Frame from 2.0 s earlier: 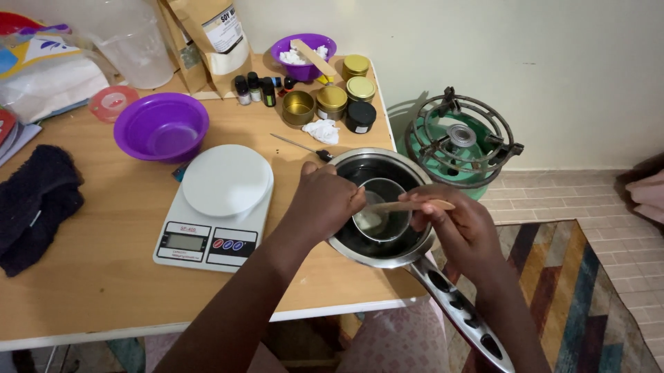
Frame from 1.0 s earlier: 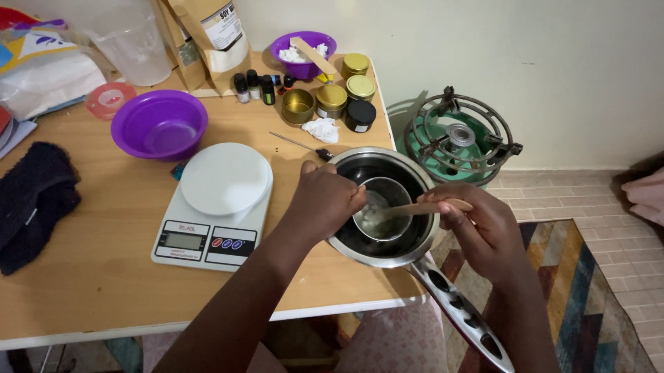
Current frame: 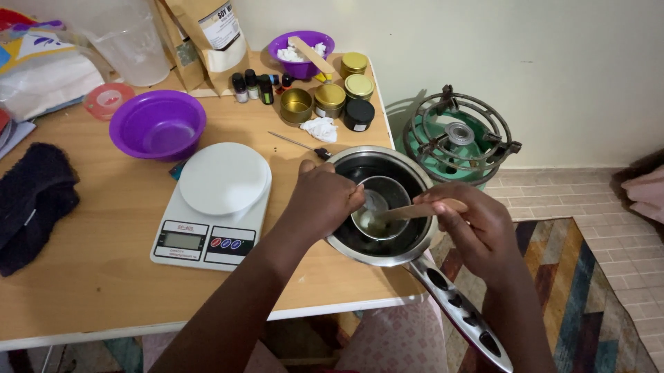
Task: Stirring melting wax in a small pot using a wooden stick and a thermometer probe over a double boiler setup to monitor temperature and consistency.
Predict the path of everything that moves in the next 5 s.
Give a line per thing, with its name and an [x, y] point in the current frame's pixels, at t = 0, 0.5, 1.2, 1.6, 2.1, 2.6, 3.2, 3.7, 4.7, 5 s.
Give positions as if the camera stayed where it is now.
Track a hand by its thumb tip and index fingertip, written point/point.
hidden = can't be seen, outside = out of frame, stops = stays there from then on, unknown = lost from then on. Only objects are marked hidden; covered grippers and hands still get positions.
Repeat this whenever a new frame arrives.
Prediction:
wooden stirring stick: [419, 210] [420, 206] [418, 203] [429, 197] [420, 208] [416, 197] [420, 205] [417, 199] [424, 193] [427, 203]
small metal melting pot: [381, 208] [381, 209] [380, 209] [381, 209] [381, 209] [382, 210] [384, 206] [385, 206] [383, 195] [381, 198]
right hand: [438, 203]/[426, 196] [443, 200]/[430, 195] [440, 200]/[426, 191] [464, 201]/[451, 195] [437, 210]/[427, 202] [436, 196]/[428, 189] [453, 197]/[463, 173] [453, 199]/[455, 180] [452, 193]/[442, 187] [442, 200]/[434, 195]

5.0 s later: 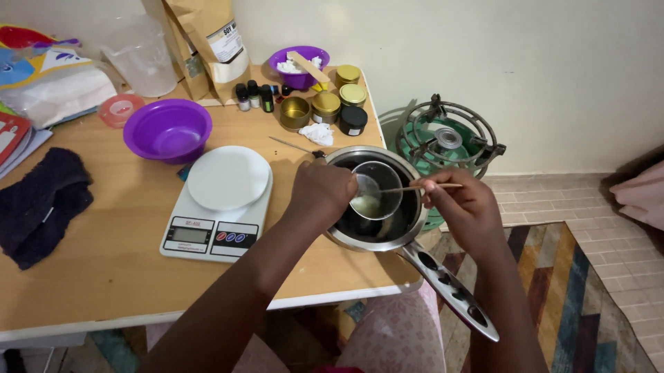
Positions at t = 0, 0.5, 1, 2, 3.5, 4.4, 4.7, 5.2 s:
wooden stirring stick: [414, 189] [416, 186] [411, 187] [415, 219] [414, 226] [409, 219] [407, 219] [403, 215]
small metal melting pot: [375, 190] [377, 193] [375, 194] [378, 210] [377, 211] [376, 204] [374, 201] [372, 196]
left hand: [362, 172]/[345, 191] [363, 176]/[342, 192] [355, 178]/[341, 196] [356, 206]/[343, 222] [363, 203]/[345, 206] [355, 193]/[344, 213] [357, 190]/[340, 215] [356, 190]/[339, 208]
right hand: [427, 185]/[420, 182] [434, 181]/[429, 178] [486, 198]/[457, 189] [477, 223]/[452, 227] [474, 232]/[449, 234] [478, 220]/[455, 221] stops

